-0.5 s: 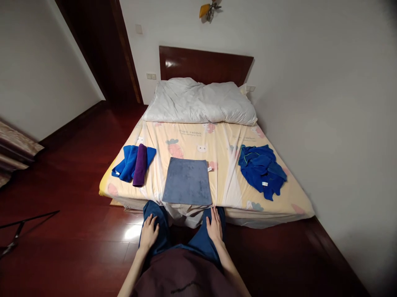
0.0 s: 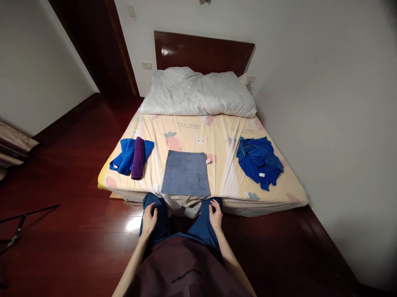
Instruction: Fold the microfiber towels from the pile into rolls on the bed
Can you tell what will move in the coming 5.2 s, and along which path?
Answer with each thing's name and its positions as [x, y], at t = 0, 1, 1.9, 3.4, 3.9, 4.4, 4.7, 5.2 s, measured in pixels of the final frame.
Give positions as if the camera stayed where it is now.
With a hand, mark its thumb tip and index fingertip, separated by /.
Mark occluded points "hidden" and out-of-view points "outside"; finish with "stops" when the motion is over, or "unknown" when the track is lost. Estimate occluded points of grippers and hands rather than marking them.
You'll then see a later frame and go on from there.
left hand: [156, 208]/[157, 203] [166, 191]/[165, 190] [163, 187]/[164, 186] [163, 186]/[162, 187] [163, 185]/[161, 184] [172, 192]/[174, 184] [168, 195]/[174, 184] [164, 192]/[172, 185]
right hand: [212, 205]/[213, 199] [209, 193]/[209, 192] [209, 189]/[208, 187] [208, 186]/[207, 190] [208, 185]/[208, 187] [199, 194]/[197, 186] [202, 195]/[197, 186] [209, 195]/[202, 186]

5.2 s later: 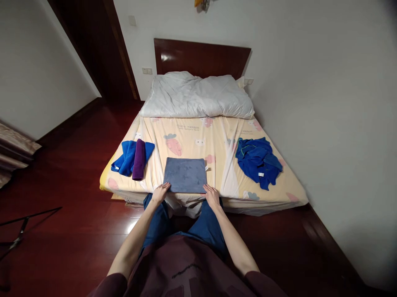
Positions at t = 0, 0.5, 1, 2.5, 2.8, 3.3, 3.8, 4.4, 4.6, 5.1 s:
grey-blue microfiber towel: [185, 176] [186, 180] [186, 177] [185, 179] [185, 178] [184, 183] stops
left hand: [164, 192]/[173, 185] [160, 194]/[166, 188] [163, 187]/[163, 190] [165, 192]/[172, 183] [163, 192]/[171, 185] [161, 197]/[167, 188] [163, 189]/[163, 189] [163, 185]/[162, 184] [164, 186]/[164, 181] [168, 193]/[173, 182]
right hand: [209, 194]/[201, 186] [211, 196]/[205, 190] [209, 188]/[210, 194] [203, 192]/[199, 185] [204, 192]/[200, 186] [207, 197]/[202, 189] [206, 189]/[206, 191] [206, 187]/[207, 189] [205, 188]/[204, 183] [200, 194]/[196, 184]

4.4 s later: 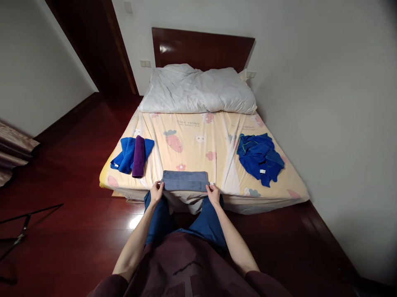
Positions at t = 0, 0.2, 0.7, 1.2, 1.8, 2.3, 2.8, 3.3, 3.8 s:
left hand: [163, 183]/[162, 182] [164, 184]/[164, 179] [168, 191]/[173, 180] [163, 191]/[170, 181] [162, 186]/[164, 181] [161, 180]/[160, 179] [165, 181]/[166, 175] [167, 187]/[166, 177] [170, 191]/[170, 193]
right hand: [207, 185]/[207, 186] [206, 186]/[205, 180] [200, 191]/[196, 182] [205, 191]/[200, 183] [206, 187]/[205, 182] [206, 181]/[206, 180] [201, 181]/[198, 173] [196, 189]/[195, 179] [201, 182]/[199, 174]

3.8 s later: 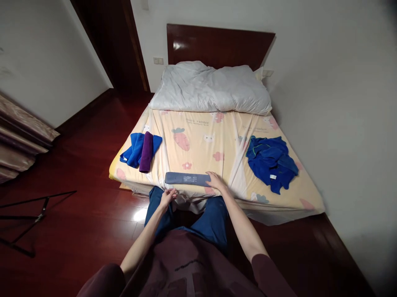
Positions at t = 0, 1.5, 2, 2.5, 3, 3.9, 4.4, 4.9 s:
grey-blue microfiber towel: [189, 179] [166, 155] [157, 155] [156, 143] [158, 146] [158, 150] stops
royal blue microfiber towel: hidden hidden hidden hidden hidden [268, 153] [267, 157] [214, 168]
left hand: [175, 188]/[175, 190] [158, 146]/[159, 143] [150, 146]/[150, 143] [163, 153]/[167, 148] [159, 162]/[161, 162] unknown
right hand: [206, 182]/[204, 173] [164, 172]/[167, 169] [156, 173]/[159, 169] [162, 174]/[169, 163] [185, 207]/[185, 199] [251, 172]/[250, 168] [268, 155]/[273, 150] [201, 190]/[198, 190]

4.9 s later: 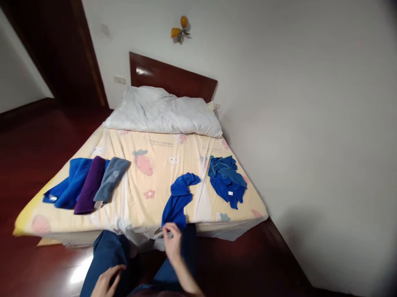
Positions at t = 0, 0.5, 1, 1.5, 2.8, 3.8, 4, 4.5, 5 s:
royal blue microfiber towel: [179, 199] [161, 215] [155, 234] [154, 239] [143, 253] [100, 280] [130, 257] [170, 209] [182, 205]
right hand: [166, 227]/[162, 228] [141, 268]/[140, 269] [163, 236]/[169, 228] [155, 252]/[157, 246] [145, 266]/[144, 270] [191, 249]/[193, 250] [214, 224]/[218, 226] [242, 193]/[238, 192] [257, 194]/[253, 191]

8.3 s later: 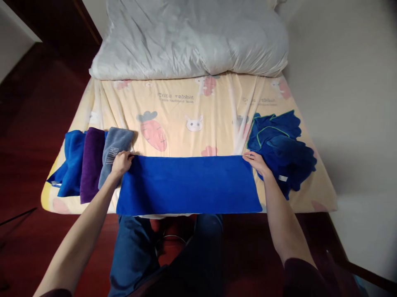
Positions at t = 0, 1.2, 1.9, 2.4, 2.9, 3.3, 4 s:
right hand: [241, 157]/[244, 155] [241, 153]/[246, 148] [246, 190]/[252, 184] [200, 258]/[208, 238] [200, 252]/[209, 234] [201, 250]/[209, 234] [181, 234]/[185, 215]

